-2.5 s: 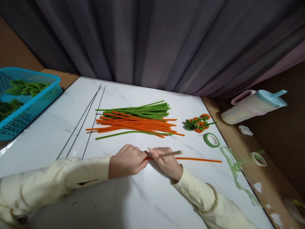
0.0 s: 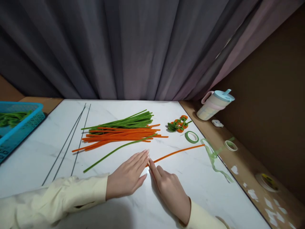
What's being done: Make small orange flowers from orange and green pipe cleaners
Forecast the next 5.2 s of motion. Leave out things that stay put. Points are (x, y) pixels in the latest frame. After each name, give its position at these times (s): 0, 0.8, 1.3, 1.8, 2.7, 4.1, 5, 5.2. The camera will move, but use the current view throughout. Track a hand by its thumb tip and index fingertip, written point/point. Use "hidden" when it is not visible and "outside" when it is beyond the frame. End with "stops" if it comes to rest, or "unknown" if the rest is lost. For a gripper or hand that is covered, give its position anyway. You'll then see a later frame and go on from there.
wooden stick: (151, 163) (152, 171) (153, 171) (152, 169) (150, 161) hidden hidden hidden
left hand: (145, 175)/(152, 158) (148, 185)/(153, 160) (150, 189)/(153, 163) (150, 187)/(153, 162) (150, 187)/(155, 161) (152, 190)/(151, 155) stops
right hand: (153, 173)/(149, 161) (151, 189)/(148, 171) (151, 190)/(149, 170) (151, 191)/(150, 170) (147, 165)/(146, 147) (149, 164)/(146, 148) (158, 161)/(152, 148) (157, 162)/(152, 148)

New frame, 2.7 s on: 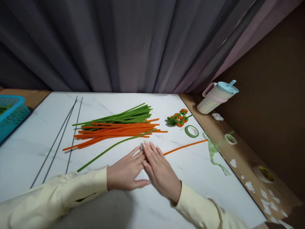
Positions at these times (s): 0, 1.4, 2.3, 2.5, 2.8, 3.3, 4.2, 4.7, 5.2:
wooden stick: (149, 158) hidden hidden hidden hidden hidden hidden (157, 154) (160, 154)
left hand: (149, 183)/(154, 157) (151, 188)/(150, 151) (151, 189)/(155, 156) (152, 190)/(155, 158) stops
right hand: (146, 162)/(145, 143) (148, 160)/(145, 144) (157, 156)/(151, 144) (156, 158)/(151, 143) (147, 165)/(148, 143) (146, 165)/(148, 142) (151, 162)/(152, 142) (150, 161)/(151, 143) (147, 163)/(152, 143)

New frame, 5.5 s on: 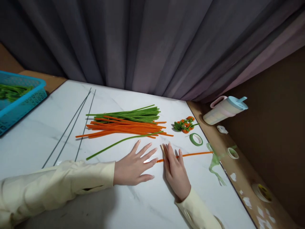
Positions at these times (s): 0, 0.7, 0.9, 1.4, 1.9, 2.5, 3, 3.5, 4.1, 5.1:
long orange pipe cleaner: (152, 162) (168, 166) (172, 160) (178, 155) (167, 157) (162, 152) (159, 153) (166, 179) (188, 228) outside
wooden stick: (164, 156) (176, 142) (179, 142) (178, 142) (178, 142) (178, 142) (178, 142) (178, 142) (178, 142) (180, 143)
left hand: (153, 179)/(158, 160) (166, 166)/(165, 166) (174, 160)/(167, 160) (184, 157)/(174, 160) (173, 156)/(162, 161) (167, 151)/(158, 156) (168, 162)/(160, 162) (127, 183)/(125, 179) (122, 196)/(126, 192) (176, 149)/(174, 144)
right hand: (167, 159)/(166, 143) (175, 144)/(168, 138) (177, 148)/(173, 140) (185, 155)/(177, 156) (174, 159)/(166, 159) (180, 148)/(174, 143) (217, 142)/(211, 139) (259, 178)/(262, 161) (134, 194)/(126, 185) outside/(156, 220)

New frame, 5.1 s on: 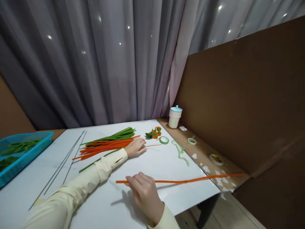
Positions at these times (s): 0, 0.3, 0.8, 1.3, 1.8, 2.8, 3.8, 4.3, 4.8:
long orange pipe cleaner: (183, 182) (185, 182) (182, 182) (122, 87) (92, 132) (95, 143) stops
wooden stick: (152, 146) (151, 147) (117, 165) (122, 168) (121, 169) (118, 169) (129, 165) stops
left hand: (146, 148)/(145, 146) (144, 146)/(143, 148) (111, 162)/(110, 163) (110, 160)/(110, 164) (109, 164)/(111, 167) (110, 163)/(112, 167) (112, 163)/(111, 168) stops
right hand: (129, 182)/(125, 181) (133, 182)/(127, 178) (138, 177)/(128, 177) (117, 85)/(123, 89) (89, 168)/(88, 169) (118, 170)/(104, 159) (111, 173)/(113, 170) (113, 170)/(115, 170) (115, 170)/(116, 169)

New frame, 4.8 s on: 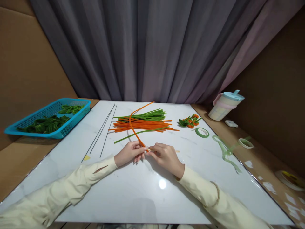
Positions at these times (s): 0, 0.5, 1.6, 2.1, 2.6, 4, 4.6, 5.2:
long orange pipe cleaner: (130, 121) (131, 119) (133, 118) (143, 117) (138, 117) (140, 117) (142, 117) (135, 118)
left hand: (148, 147)/(146, 151) (148, 147)/(145, 152) (148, 149)/(146, 153) (147, 151)/(146, 155) (146, 151)/(143, 156) (145, 152)/(145, 156) (146, 153)/(145, 155) (148, 153)/(144, 156)
right hand: (148, 152)/(149, 152) (146, 154)/(149, 153) (147, 153)/(149, 154) (148, 153)/(150, 155) (148, 153)/(151, 155) (150, 153)/(152, 157) (151, 153)/(152, 157) (152, 156)/(147, 153)

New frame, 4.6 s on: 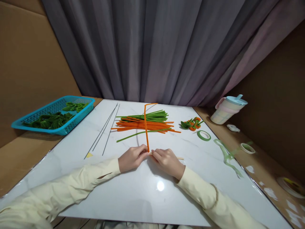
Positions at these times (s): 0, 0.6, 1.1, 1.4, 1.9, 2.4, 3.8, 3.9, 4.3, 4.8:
long orange pipe cleaner: (145, 118) (138, 118) (137, 119) (139, 119) stops
left hand: (148, 153)/(147, 155) (150, 153)/(146, 155) (149, 153)/(146, 156) (149, 155)/(146, 159) (151, 155)/(146, 160) (151, 154)/(146, 160) (149, 157)/(153, 157) (150, 158)/(153, 157) (149, 155)/(152, 159) (150, 158)/(153, 159)
right hand: (153, 154)/(154, 157) (154, 156)/(149, 153) (151, 154)/(154, 159) (152, 155)/(154, 160) (153, 156)/(154, 161) (151, 158)/(153, 163) (153, 155)/(154, 158) (154, 154)/(154, 158) (154, 155)/(153, 155) (154, 156)/(152, 154)

